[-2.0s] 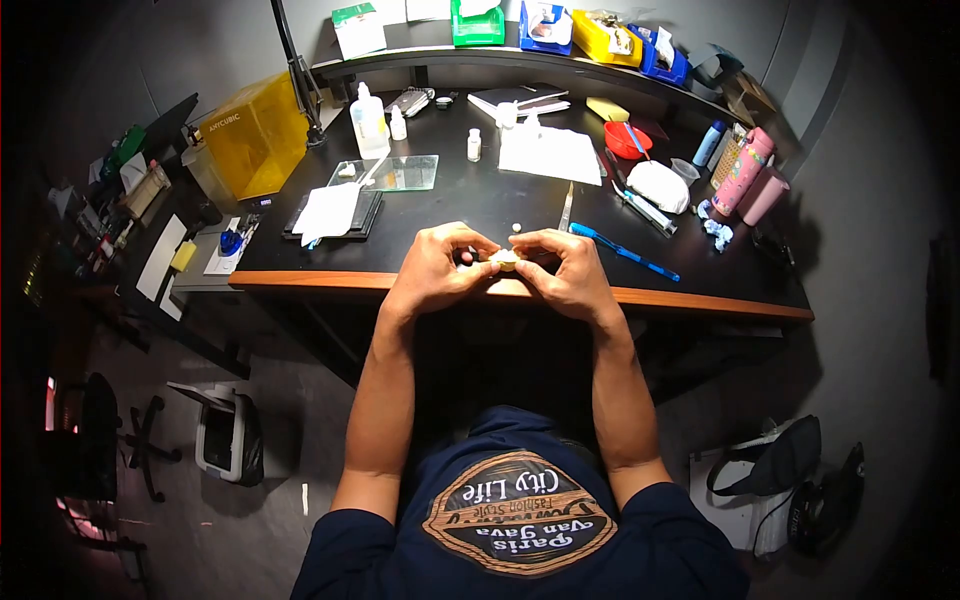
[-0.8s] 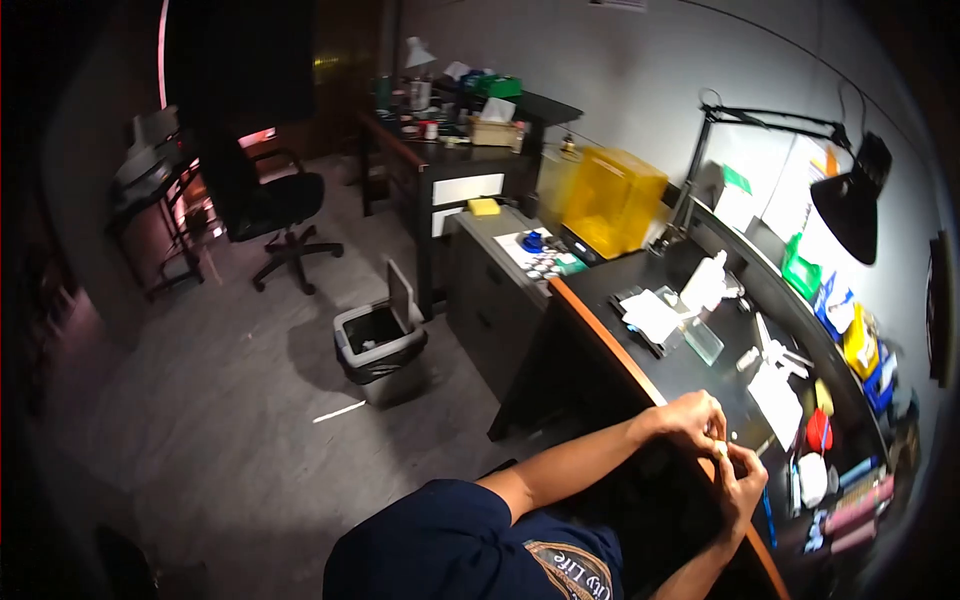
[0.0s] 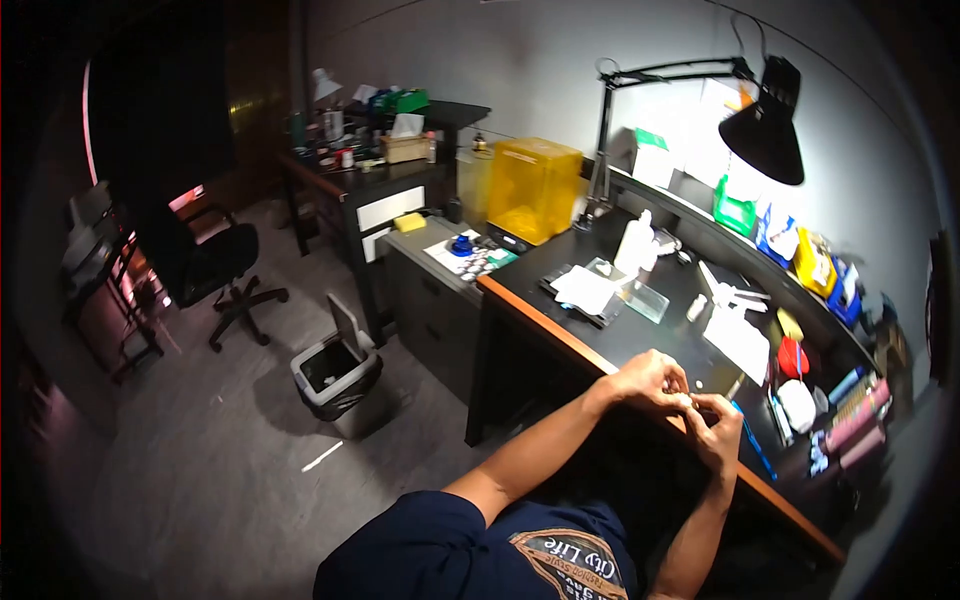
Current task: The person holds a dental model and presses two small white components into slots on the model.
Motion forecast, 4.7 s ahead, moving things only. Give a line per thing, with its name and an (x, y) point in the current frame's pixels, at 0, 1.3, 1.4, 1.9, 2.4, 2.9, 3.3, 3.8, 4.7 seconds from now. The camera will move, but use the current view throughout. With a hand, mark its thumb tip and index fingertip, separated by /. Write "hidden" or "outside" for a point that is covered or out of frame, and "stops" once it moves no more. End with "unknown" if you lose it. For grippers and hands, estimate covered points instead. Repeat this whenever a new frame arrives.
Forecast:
left hand: (684, 407)/(680, 392) (683, 406)/(680, 391) (682, 407)/(680, 391) (681, 409)/(681, 393) (680, 409)/(682, 393) (676, 404)/(686, 382) (678, 400)/(688, 373) (677, 402)/(686, 379) (676, 400)/(694, 370)
right hand: (689, 410)/(694, 399) (689, 408)/(693, 399) (688, 407)/(693, 399) (688, 409)/(692, 397) (689, 408)/(694, 397) (695, 404)/(700, 395) (707, 400)/(715, 388) (700, 403)/(707, 389) (692, 405)/(702, 386)

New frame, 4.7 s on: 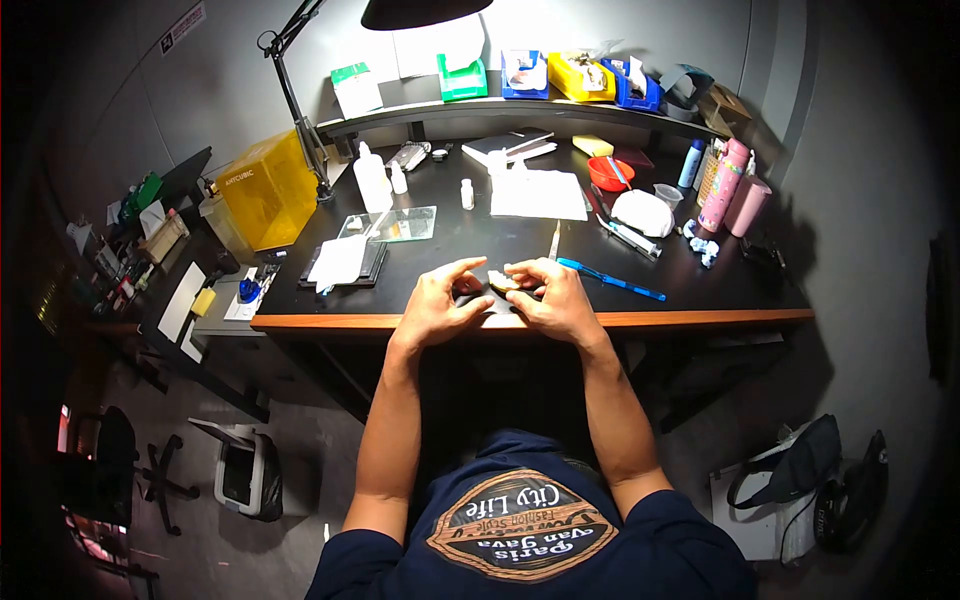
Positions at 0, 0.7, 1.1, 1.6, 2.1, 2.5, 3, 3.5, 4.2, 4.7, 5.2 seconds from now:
left hand: (488, 301)/(486, 260) (491, 303)/(486, 279) stops

